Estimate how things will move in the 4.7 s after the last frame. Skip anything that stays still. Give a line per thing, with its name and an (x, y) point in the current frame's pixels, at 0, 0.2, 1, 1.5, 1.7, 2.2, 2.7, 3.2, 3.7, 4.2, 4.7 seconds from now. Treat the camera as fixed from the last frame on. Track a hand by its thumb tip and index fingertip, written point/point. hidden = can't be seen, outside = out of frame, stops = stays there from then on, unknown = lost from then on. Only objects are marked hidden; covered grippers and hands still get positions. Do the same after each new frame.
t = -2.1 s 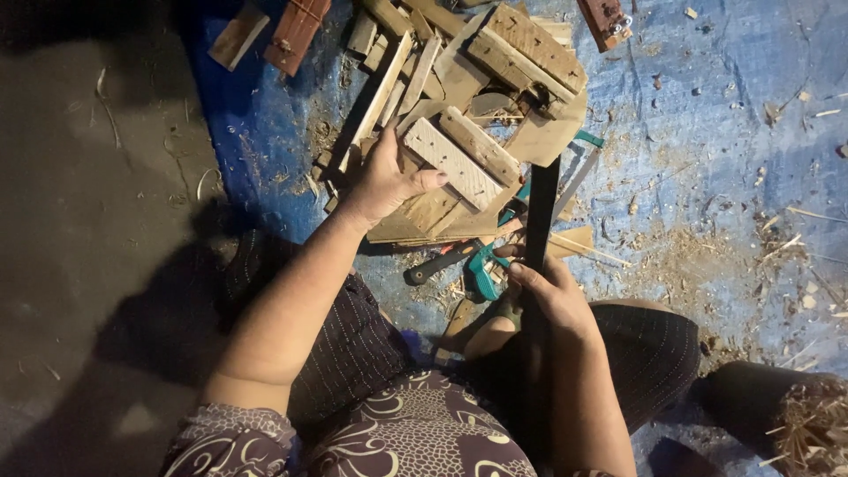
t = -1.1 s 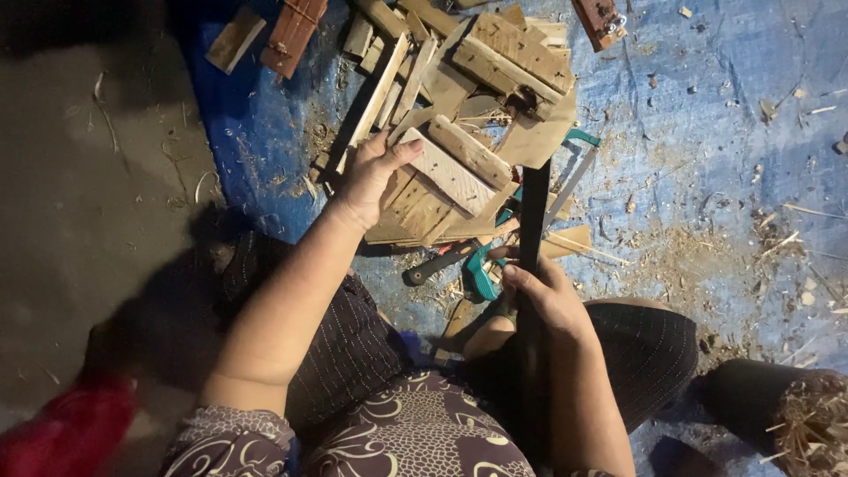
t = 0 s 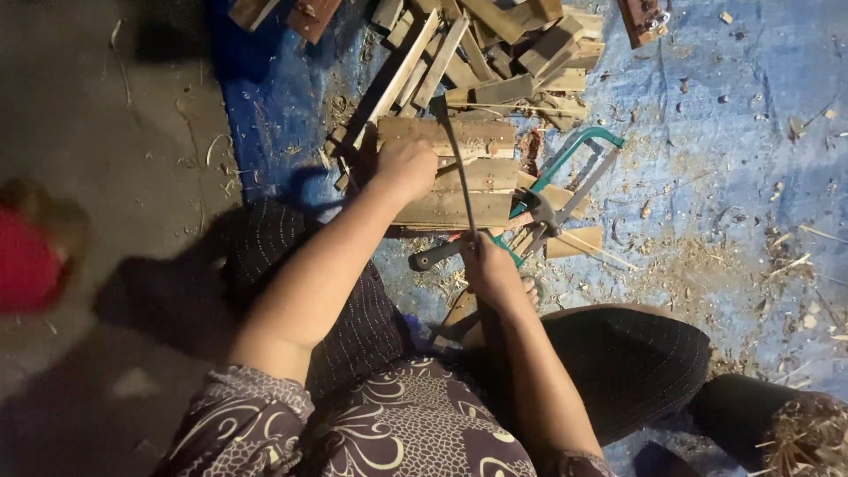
long dark hooked billhook knife: (468, 201) (461, 200) (511, 186) (497, 192) (507, 183) (503, 182) (497, 197) (489, 207) (478, 216) (465, 224) (468, 216)
plywood panel with nailed wooden slats: (435, 167) (432, 164) (464, 139) (468, 140) (471, 137) (474, 138) (458, 168) (437, 181) (433, 179) (424, 184) (418, 181)
left hand: (423, 169)/(421, 170) (422, 162)/(427, 164) (457, 150)/(454, 156) (460, 149)/(457, 153) (460, 147)/(458, 151) (465, 142)/(463, 144) (447, 155)/(451, 159) (421, 160)/(424, 166) (416, 168)/(418, 164) (405, 176)/(408, 167) (405, 176)/(403, 170)
right hand: (463, 250)/(465, 244) (463, 246)/(465, 242) (500, 240)/(497, 230) (488, 241)/(484, 235) (495, 240)/(491, 228) (495, 239)/(488, 231) (484, 252)/(478, 241) (475, 258)/(472, 248) (468, 257)/(464, 254) (458, 261)/(455, 264) (457, 253)/(455, 261)

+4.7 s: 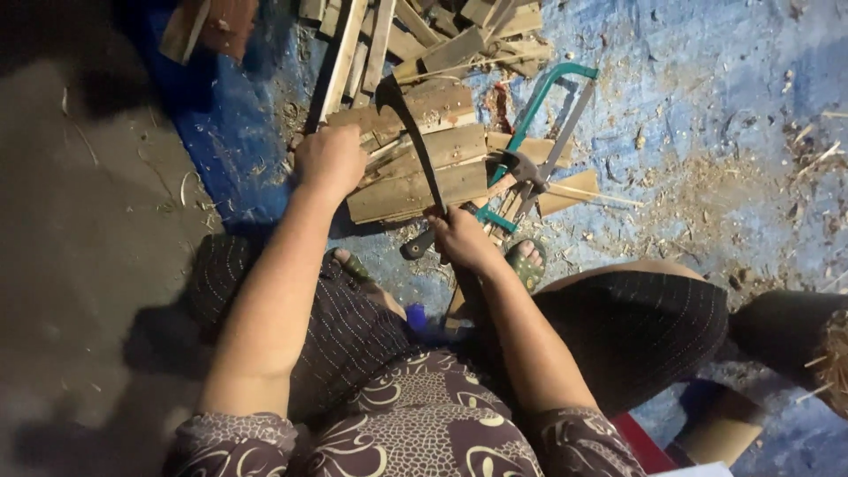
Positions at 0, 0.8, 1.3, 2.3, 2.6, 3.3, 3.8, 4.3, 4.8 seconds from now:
long dark hooked billhook knife: (432, 179) (430, 164) (423, 175) (426, 174) (424, 175) (434, 161) (433, 166) (425, 170) (427, 174)
plywood panel with nailed wooden slats: (372, 155) (383, 164) (384, 159) (384, 164) (386, 163) (386, 166) (386, 169) (390, 165) (390, 161)
left hand: (356, 153)/(354, 147) (379, 169)/(368, 168) (381, 169)/(367, 166) (380, 173)/(366, 171) (387, 171)/(364, 168) (382, 172)/(368, 169) (383, 171)/(362, 170) (383, 170)/(372, 173) (385, 170)/(375, 170)

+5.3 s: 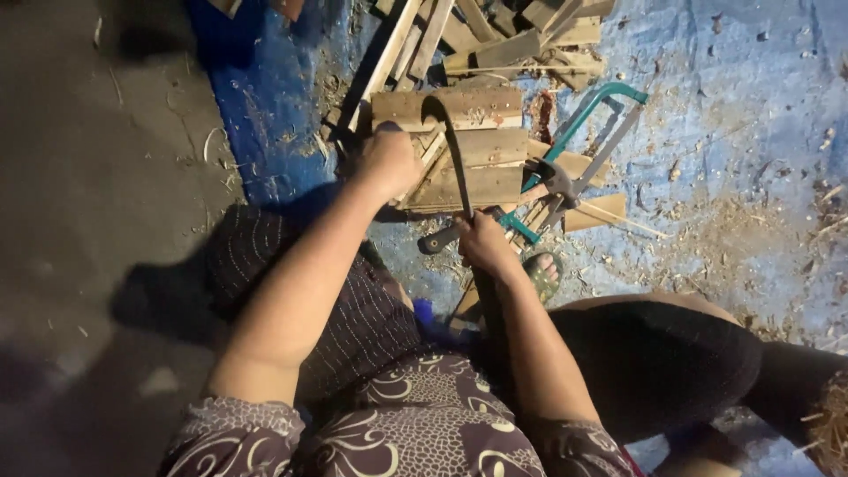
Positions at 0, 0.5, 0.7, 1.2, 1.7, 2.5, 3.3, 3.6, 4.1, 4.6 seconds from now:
long dark hooked billhook knife: (461, 180) (472, 182) (495, 174) (469, 183) (471, 182) (465, 189) (458, 197) (492, 180) (473, 189) (493, 187)
plywood panel with nailed wooden slats: (424, 158) (423, 154) (424, 151) (422, 151) (423, 151) (418, 157) (414, 155) (413, 146) (409, 143) (417, 136)
left hand: (415, 159)/(400, 158) (413, 123)/(408, 139) (403, 125)/(401, 140) (399, 130)/(398, 150) (399, 131)/(399, 153) (396, 128)/(400, 147) (389, 133)/(392, 145) (390, 135)/(388, 142) (393, 137)/(386, 136) (397, 130)/(397, 136)
right hand: (456, 221)/(458, 229) (470, 229)/(467, 232) (482, 228)/(475, 230) (464, 231)/(461, 240) (463, 237)/(464, 245) (459, 231)/(463, 238) (455, 238)/(456, 237) (475, 227)/(472, 229) (465, 233)/(466, 237) (480, 229)/(479, 243)

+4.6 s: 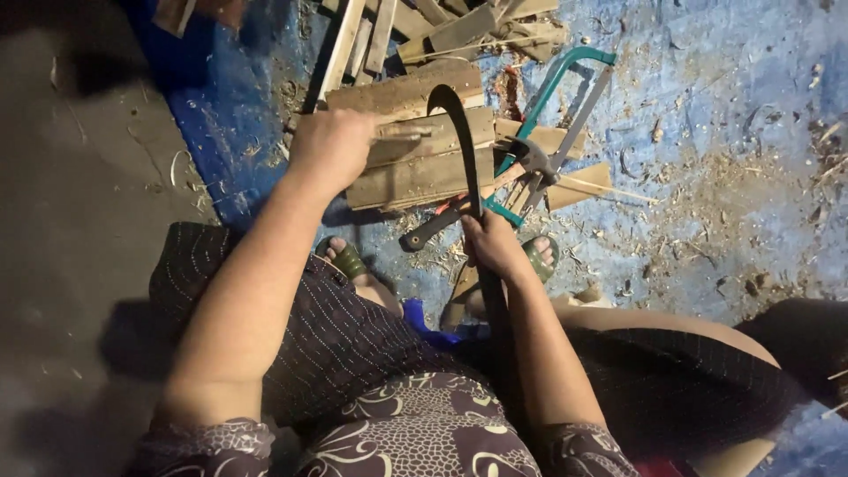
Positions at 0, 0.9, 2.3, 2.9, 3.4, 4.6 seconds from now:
long dark hooked billhook knife: (472, 176) (481, 179) (498, 160) (515, 161) (463, 161) (467, 180)
plywood panel with nailed wooden slats: (383, 134) (411, 178) (445, 210) (414, 135) (421, 140) (405, 150)
left hand: (361, 131)/(362, 137) (402, 152)/(398, 159) (448, 209)/(438, 200) (406, 140)/(402, 128) (416, 152)/(414, 131) (402, 158)/(384, 147)
right hand: (464, 221)/(465, 235) (471, 221)/(473, 233) (470, 221)/(479, 206) (484, 219)/(490, 200) (458, 225)/(466, 217) (457, 241)/(462, 234)

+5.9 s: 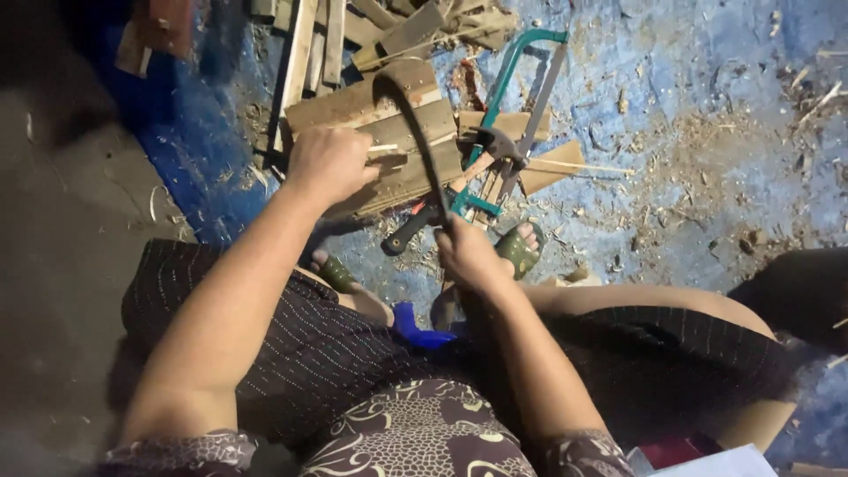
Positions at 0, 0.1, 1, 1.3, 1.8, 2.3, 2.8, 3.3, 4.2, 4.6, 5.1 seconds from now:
long dark hooked billhook knife: (433, 182) (459, 163) (458, 165) (433, 180) (442, 167) (457, 157) (458, 158) (443, 170) (426, 179) (442, 166) (427, 175)

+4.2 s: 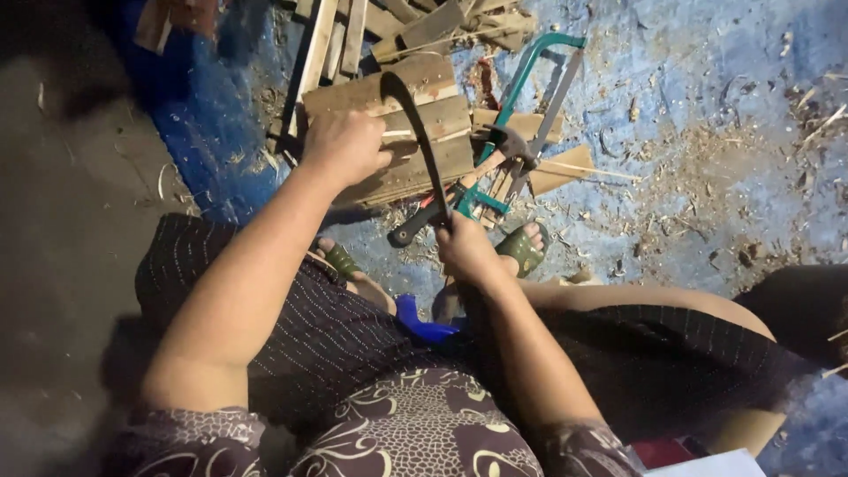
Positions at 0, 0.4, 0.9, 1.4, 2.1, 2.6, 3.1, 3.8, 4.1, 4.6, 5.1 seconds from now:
long dark hooked billhook knife: (435, 179) (451, 167) (435, 175) (430, 183) (461, 171) (481, 166) (449, 167) (453, 160) (456, 169) (456, 154) (466, 152)
plywood panel with nailed wooden slats: (388, 142) (384, 147) (390, 137) (390, 145) (394, 143) (406, 160) (403, 144) (406, 147) (404, 147) (405, 137) (405, 137)
left hand: (385, 159)/(369, 152) (388, 156)/(366, 146) (390, 155)/(370, 147) (390, 156)/(371, 147) (396, 158)/(380, 148) (405, 162)/(388, 157) (405, 155)/(387, 147) (408, 157)/(389, 148) (408, 158)/(389, 146) (406, 153)/(387, 142) (408, 149)/(389, 136)
right hand: (440, 234)/(443, 235) (447, 237)/(447, 231) (443, 235)/(445, 234) (437, 236)/(440, 234) (454, 233)/(454, 239) (470, 242)/(463, 223) (450, 234)/(456, 231) (451, 236)/(454, 231) (454, 232)/(460, 232) (453, 246)/(457, 237) (450, 241)/(456, 238)

